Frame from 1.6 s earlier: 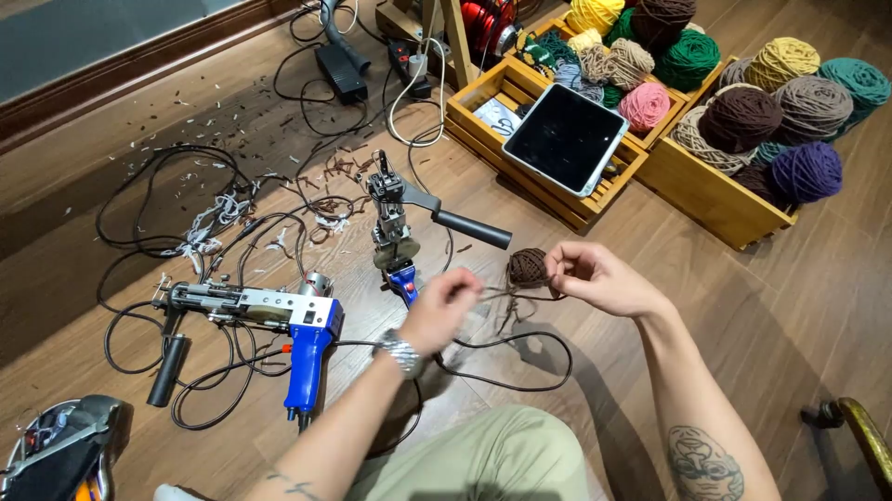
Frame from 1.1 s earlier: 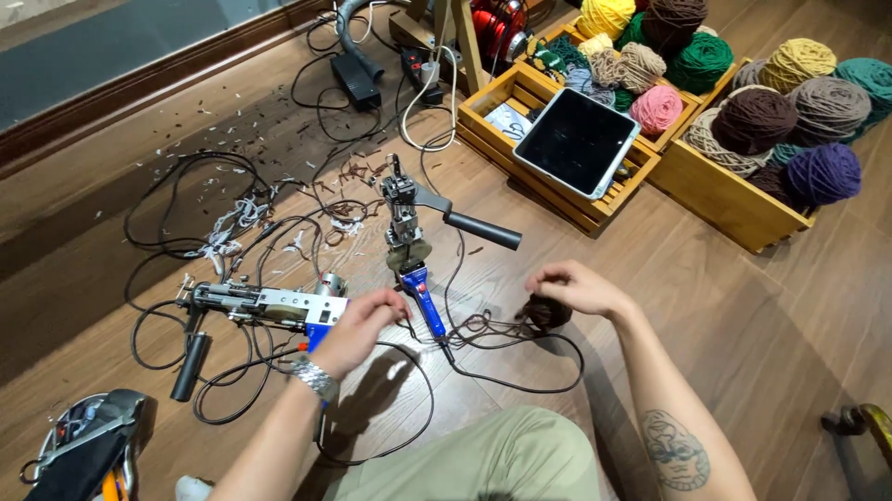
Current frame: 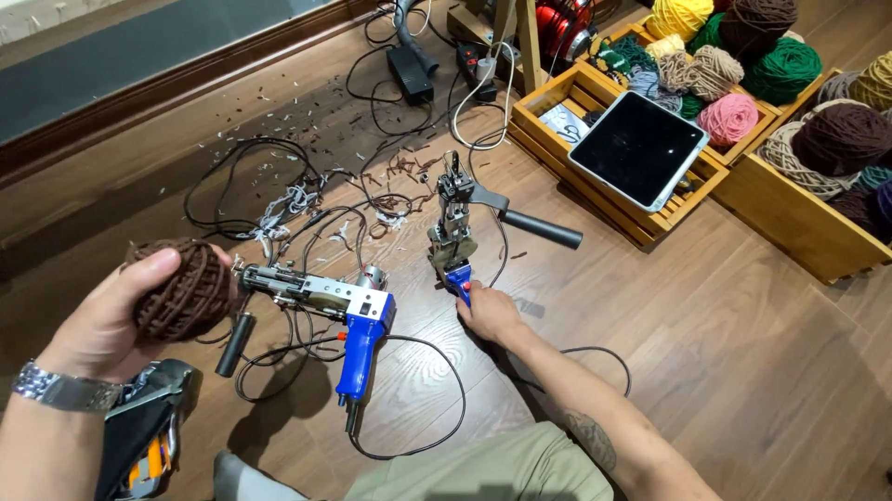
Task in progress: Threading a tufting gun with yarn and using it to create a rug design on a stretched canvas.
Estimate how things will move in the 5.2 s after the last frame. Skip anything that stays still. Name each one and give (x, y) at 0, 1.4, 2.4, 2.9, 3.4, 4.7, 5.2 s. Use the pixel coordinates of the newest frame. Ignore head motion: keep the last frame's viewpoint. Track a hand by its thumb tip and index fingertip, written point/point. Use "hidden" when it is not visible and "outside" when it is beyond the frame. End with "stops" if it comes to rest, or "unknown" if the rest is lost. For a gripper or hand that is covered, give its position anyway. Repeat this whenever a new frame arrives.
small brown yarn ball: (181, 291) (402, 240) (249, 261) (418, 237) (345, 154) (440, 309) (436, 310)
blue tufting gun with dark metal frame: (453, 234) (536, 164) stops
left hand: (178, 258)/(228, 263) (413, 212)/(427, 250) (262, 240)/(288, 255) (436, 222)/(450, 237) (343, 115)/(360, 137) (496, 228)/(500, 226) (445, 192)/(449, 188)
right hand: (456, 299)/(472, 296) (430, 275)/(422, 268) (554, 252)/(530, 247) (504, 241)/(514, 248) (569, 268)/(579, 268) (540, 240)/(533, 250) (505, 232)/(508, 222)

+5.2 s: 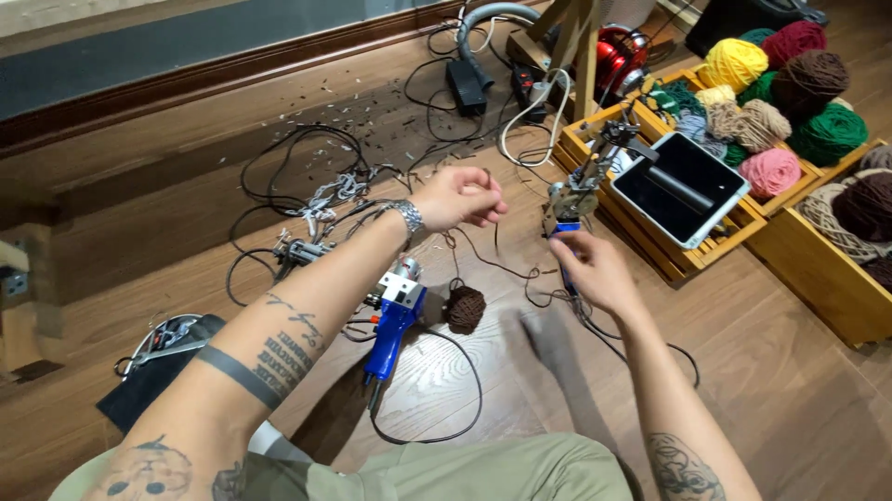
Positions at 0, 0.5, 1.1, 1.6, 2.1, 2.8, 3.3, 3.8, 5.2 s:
left hand: (498, 196)/(501, 193) (429, 261)/(417, 233) (316, 262)/(305, 258) (304, 300)/(293, 299) (290, 275)/(284, 286) (253, 278)/(254, 276) (278, 295)/(279, 305) stops
right hand: (548, 242)/(550, 234) (410, 229)/(408, 235) (369, 239)/(371, 240) (414, 293)/(438, 314) (394, 299)/(406, 301) (328, 167)/(339, 148) (267, 235)/(266, 217) (238, 232)/(242, 208) (249, 225)/(262, 227)

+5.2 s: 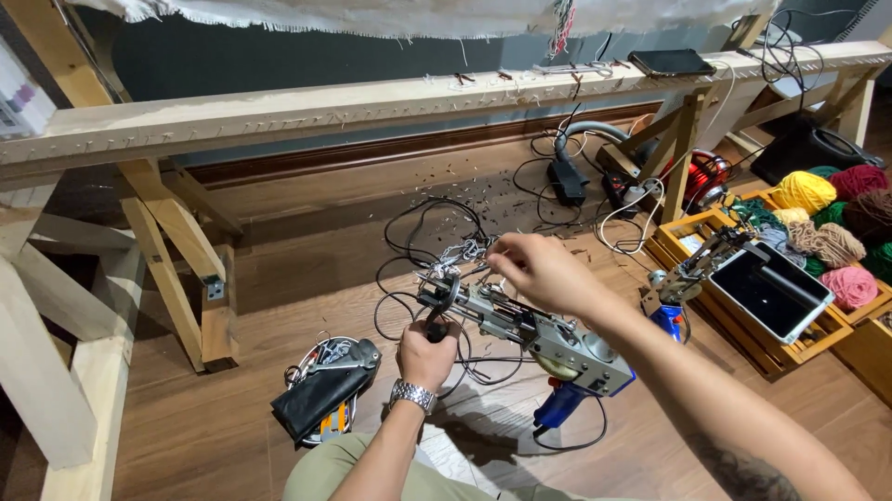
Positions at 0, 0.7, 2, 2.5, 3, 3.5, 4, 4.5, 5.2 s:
blue and silver tufting gun with white plate: (546, 341) (555, 348) (500, 373) (470, 348) (434, 320) (454, 368) (433, 376) (445, 384) (446, 368)
wire yarn threader with red and white tassel: (562, 28) (562, 28) (562, 28) (562, 28) (604, 0) (457, 261) hidden hidden hidden
left hand: (455, 327)/(449, 339) (465, 328)/(457, 337) (435, 315)/(458, 312) unknown
right hand: (494, 266)/(490, 269) (496, 225)/(491, 236) (472, 197)/(467, 199) outside outside (416, 204)/(405, 209) (404, 252)/(396, 254) (412, 255)/(408, 261) (417, 244)/(400, 223)

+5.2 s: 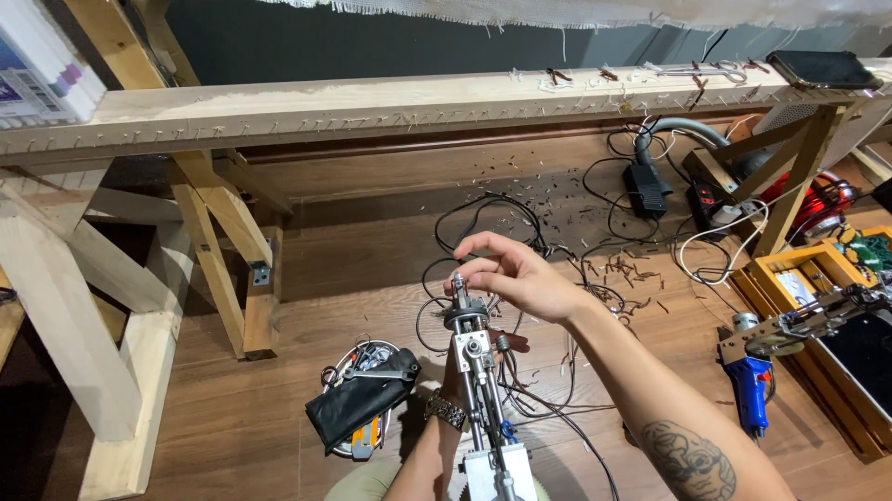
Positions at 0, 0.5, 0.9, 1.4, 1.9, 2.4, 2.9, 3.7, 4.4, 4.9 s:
blue and silver tufting gun with white plate: (484, 411) (491, 412) (491, 411) (487, 413) (481, 417) (480, 417) (492, 419) (509, 424) (518, 427) (521, 429)
wire yarn threader with red and white tassel: hidden hidden (435, 333) (444, 314) (441, 296) (438, 291) (438, 302) (441, 305) (445, 311) (444, 312)
left hand: (492, 345)/(524, 339) (487, 339)/(519, 335) (480, 337)/(514, 335) (473, 333)/(509, 333) (465, 332)/(501, 334) (462, 327)/(498, 330) (485, 332)/(512, 315) (476, 334)/(501, 312) (490, 344)/(503, 311) (484, 343)/(498, 312)
right hand: (470, 280)/(453, 253) (458, 288)/(444, 287) (491, 285)/(488, 275) (540, 323)/(535, 326) (528, 326)/(524, 319) (516, 339)/(504, 304) (514, 336)/(504, 323) (538, 341)/(543, 344) (558, 350)/(563, 342) (546, 358)/(529, 336)

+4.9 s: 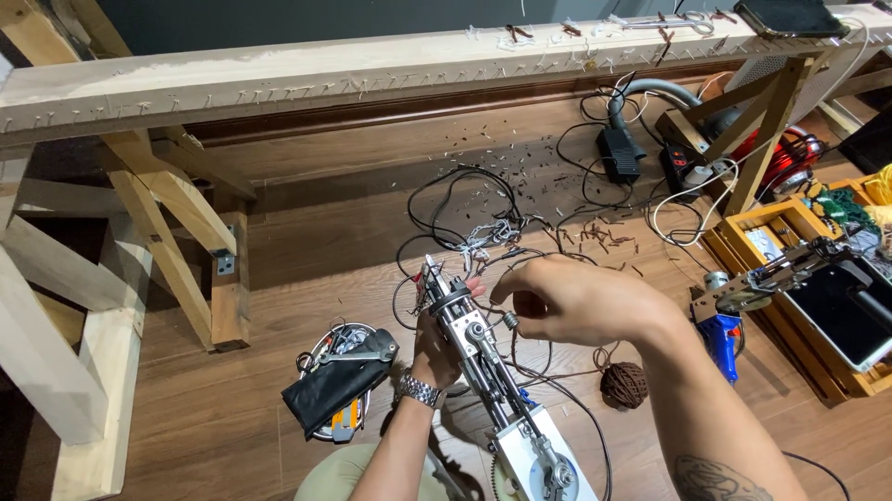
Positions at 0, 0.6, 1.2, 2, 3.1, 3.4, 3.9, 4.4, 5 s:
blue and silver tufting gun with white plate: (502, 395) (506, 396) (517, 398) (520, 401) (530, 401) (522, 401) (515, 398) (515, 401) (507, 396)
wire yarn threader with red and white tassel: (418, 285) (403, 292) (400, 300) (419, 301) (413, 311) (393, 312) (411, 282) (464, 281) (508, 279)
left hand: (461, 314)/(475, 282) (454, 304)/(473, 291) (463, 312)/(476, 321) (464, 315)/(459, 331) (488, 317)/(493, 318) (491, 320)/(498, 316) (507, 332)/(502, 315) (469, 307)/(494, 308) (494, 327)/(481, 313)
right hand: (520, 323)/(504, 303) (505, 292)/(496, 288) (482, 281)/(476, 275) (498, 287)/(515, 289) (479, 278)/(501, 299) (476, 287)/(471, 284) (462, 280)/(454, 278) (467, 266)/(431, 258) (489, 266)/(481, 267)

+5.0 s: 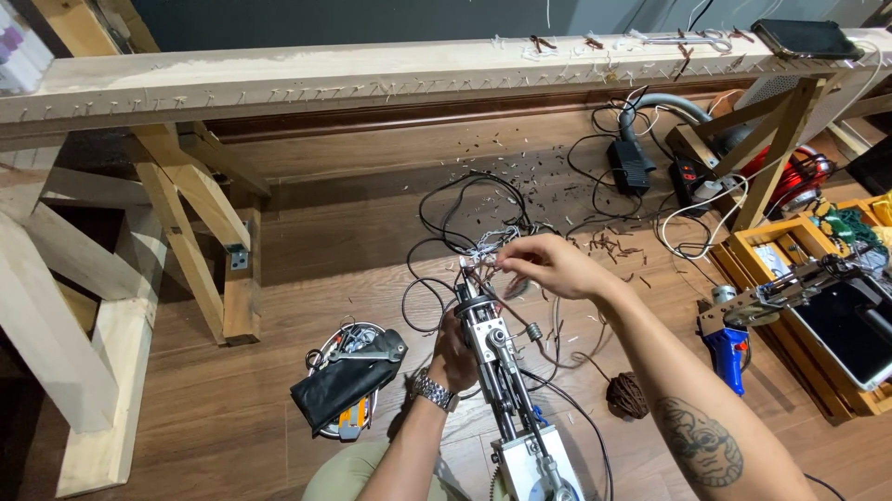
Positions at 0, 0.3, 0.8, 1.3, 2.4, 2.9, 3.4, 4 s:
blue and silver tufting gun with white plate: (509, 401) (499, 399) (497, 399) (493, 401) (496, 397) (483, 385) (452, 383) (456, 348)
wire yarn threader with red and white tassel: (517, 284) (560, 300) (590, 337) (566, 339) (576, 341) (624, 340) (721, 350) (605, 138)
left hand: (499, 332)/(486, 317) (492, 331)/(479, 311) (483, 323)/(477, 291) (486, 332)/(493, 302) (470, 313)/(476, 329) (486, 317)/(483, 332) (467, 312)/(458, 306) (434, 303)/(442, 281)
right hand: (499, 270)/(490, 271) (541, 278)/(538, 281) (545, 296)/(545, 304) (528, 309)/(534, 318) (545, 322)/(537, 328) (587, 334)/(594, 348) (660, 306)/(659, 310) outside

